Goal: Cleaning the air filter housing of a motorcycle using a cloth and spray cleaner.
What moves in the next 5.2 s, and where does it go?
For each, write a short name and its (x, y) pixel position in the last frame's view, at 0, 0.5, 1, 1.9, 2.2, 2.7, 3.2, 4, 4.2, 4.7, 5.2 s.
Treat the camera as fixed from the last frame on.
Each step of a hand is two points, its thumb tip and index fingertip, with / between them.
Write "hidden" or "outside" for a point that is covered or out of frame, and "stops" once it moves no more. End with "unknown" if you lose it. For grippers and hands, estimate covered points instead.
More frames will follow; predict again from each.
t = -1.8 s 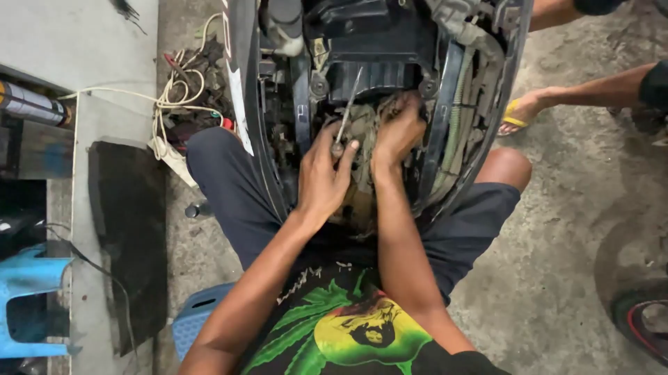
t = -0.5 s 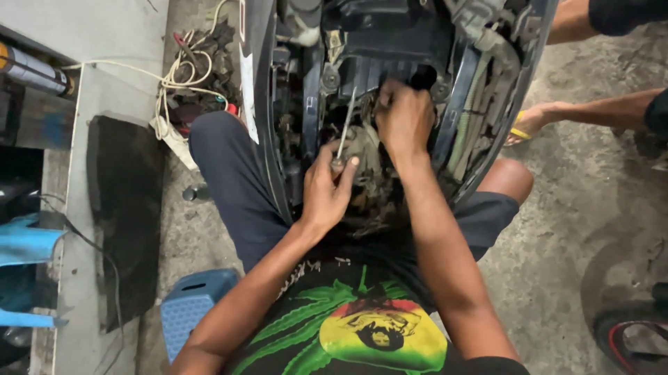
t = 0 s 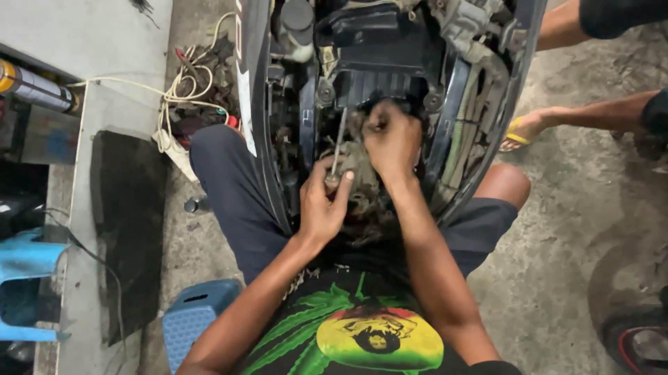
flathead screwdriver with reddish-brown handle: (335, 167) (333, 160) (341, 166) (357, 167) (384, 208) (346, 182) (325, 173) (344, 154) (348, 156) (360, 199) hidden
dirty grey, black and yellow rag: (360, 169) (356, 169) (370, 166) (414, 154) (397, 176) (384, 194) (396, 221) (378, 241) (380, 240) (424, 138) (348, 73)
left hand: (348, 176)/(339, 159) (345, 173)/(337, 158) (352, 172)/(344, 156) (371, 180)/(360, 172) (398, 220)/(385, 206) (375, 186)/(373, 151) (350, 161)/(356, 180) (348, 125)/(357, 149) (352, 139)/(367, 154) (365, 201)/(361, 201) (365, 204)/(355, 187)
right hand: (372, 120)/(377, 124) (349, 111)/(361, 114) (407, 111)/(406, 122) (431, 165)/(427, 156) (465, 139)/(435, 151) (390, 207)/(376, 209) (420, 187)/(409, 194) (364, 223)/(371, 213) (369, 228)/(375, 218) (430, 136)/(464, 120) (336, 85)/(328, 61)

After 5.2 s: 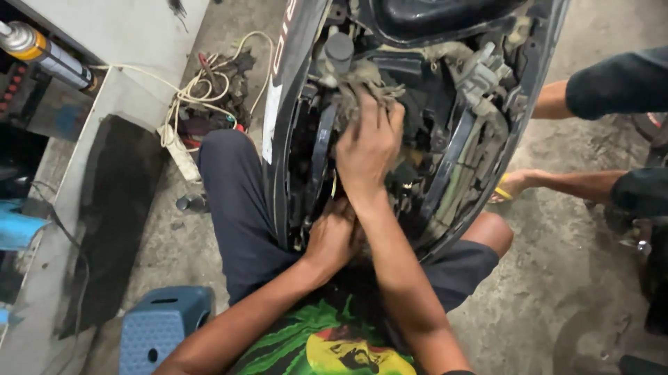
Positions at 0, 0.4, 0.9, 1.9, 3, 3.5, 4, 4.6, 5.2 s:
dirty grey, black and yellow rag: (374, 104) (365, 112) (379, 181) (322, 182) (416, 194) (437, 195) (459, 218) (402, 183) (447, 166)
left hand: (364, 226)/(356, 209) (365, 223)/(354, 206) (366, 243)/(345, 212) (314, 203)/(289, 171) (416, 222)/(408, 222) (399, 197)/(404, 172) (418, 237)/(430, 203) (405, 183)/(404, 163) (446, 176)/(438, 153)
right hand: (360, 112)/(358, 91) (357, 129)/(354, 103) (420, 162)/(412, 166) (318, 202)/(328, 179) (429, 196)/(445, 187) (469, 209)/(484, 192) (515, 224)/(514, 206) (475, 33)/outside (508, 201)/(512, 192)

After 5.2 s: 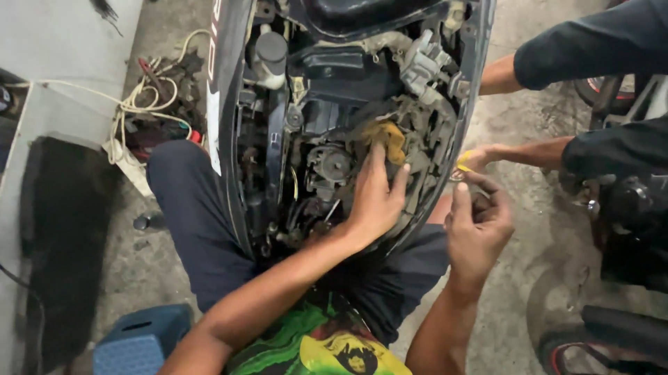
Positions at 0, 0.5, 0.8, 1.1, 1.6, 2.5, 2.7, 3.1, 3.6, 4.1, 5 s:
dirty grey, black and yellow rag: (402, 156) (400, 114) (395, 107) (400, 114) (372, 179) (380, 177) (391, 156) (411, 153) (399, 155) (388, 130) (379, 124)
left hand: (402, 167)/(392, 144) (424, 161)/(405, 115) (432, 135)/(399, 88) (413, 149)/(407, 114) (384, 170)/(380, 155) (384, 190)/(383, 153) (382, 162)/(346, 126) (403, 182)/(404, 121) (400, 110)/(400, 110) (410, 121)/(400, 105) (406, 106)/(396, 101)
right hand: (462, 186)/(465, 176) (435, 160)/(426, 136) (399, 171)/(430, 143) (400, 186)/(427, 148) (395, 177)/(412, 172) (416, 171)/(417, 168) (445, 161)/(447, 163) (458, 156)/(453, 158) (436, 166)/(455, 152) (440, 184)/(454, 178) (439, 182)/(448, 177)

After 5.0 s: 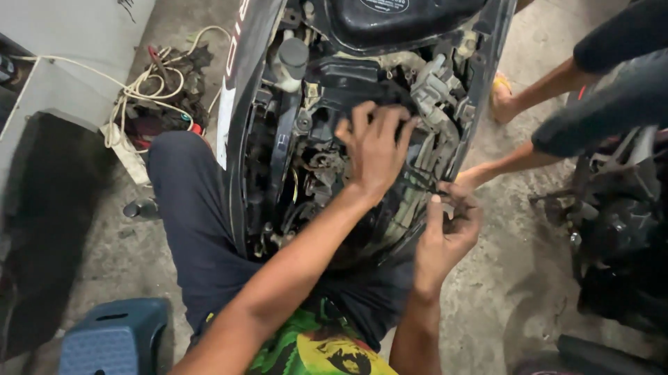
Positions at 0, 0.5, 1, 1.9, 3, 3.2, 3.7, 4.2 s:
dirty grey, black and yellow rag: (388, 135) (392, 144) (387, 157) (375, 165) (370, 166) (375, 162) (379, 182) (357, 188)
left hand: (415, 121)/(406, 115) (424, 144)/(411, 103) (406, 148)/(417, 119) (412, 161)/(426, 119) (410, 169)/(421, 125) (410, 172)/(424, 129) (388, 186)/(403, 146) (362, 183)/(365, 162)
right hand: (440, 196)/(449, 193) (436, 194)/(449, 191) (443, 198)/(452, 195) (435, 201)/(447, 200) (439, 206)/(446, 208) (436, 203)/(445, 205) (435, 208)/(446, 204) (380, 188)/(391, 179)

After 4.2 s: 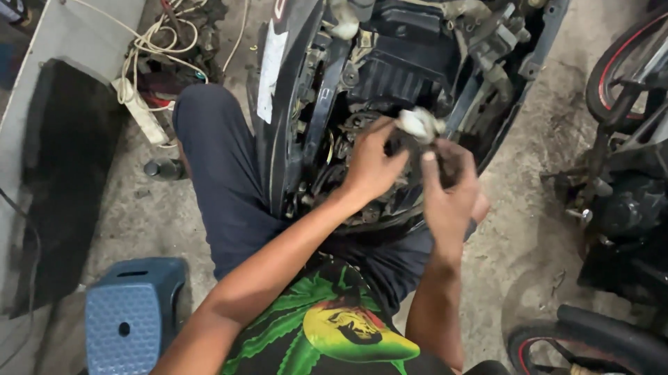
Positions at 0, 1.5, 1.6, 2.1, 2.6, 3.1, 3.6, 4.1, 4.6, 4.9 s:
dirty grey, black and yellow rag: (402, 151) (410, 141) (408, 147) (410, 159) (426, 121) (387, 119) (365, 105) (355, 100) (352, 92) (348, 90)
left hand: (407, 146)/(410, 124) (443, 100)/(426, 95) (446, 100)/(423, 93) (430, 131)/(427, 126) (414, 119)/(405, 108) (382, 133)/(379, 121) (354, 131)/(350, 121) (349, 125)/(355, 110) (341, 133)/(345, 114) (340, 135)/(338, 118)
right hand: (429, 151)/(440, 142) (479, 171)/(487, 163) (478, 172)/(486, 163) (424, 159)/(438, 157) (460, 107)/(477, 103) (407, 115)/(406, 104) (376, 100)/(390, 84) (360, 91)/(362, 80) (356, 98)/(350, 82) (338, 98)/(345, 74)

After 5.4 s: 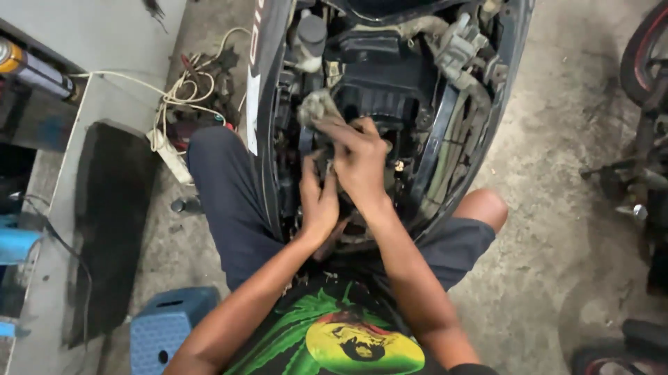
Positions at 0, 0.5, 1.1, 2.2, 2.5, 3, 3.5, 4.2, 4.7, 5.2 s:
dirty grey, black and yellow rag: (324, 130) (354, 118) (408, 128) (420, 139) (423, 125) (414, 117) (441, 120) (431, 121) (417, 112) (427, 122)
left hand: (330, 165)/(329, 151) (335, 130)/(331, 116) (372, 151)/(375, 144) (406, 118)/(407, 104) (420, 103)/(417, 98) (388, 123)/(399, 118) (435, 131)/(455, 105) (460, 109)/(449, 78) (432, 67)/(420, 74) (445, 106)/(445, 94)
right hand: (338, 134)/(318, 125) (422, 98)/(391, 71) (422, 112)/(450, 102) (443, 133)/(463, 121) (446, 113)/(460, 99) (421, 91)/(419, 117) (455, 133)/(468, 115) (421, 161)/(425, 155) (415, 156)/(422, 134) (425, 155)/(432, 143)

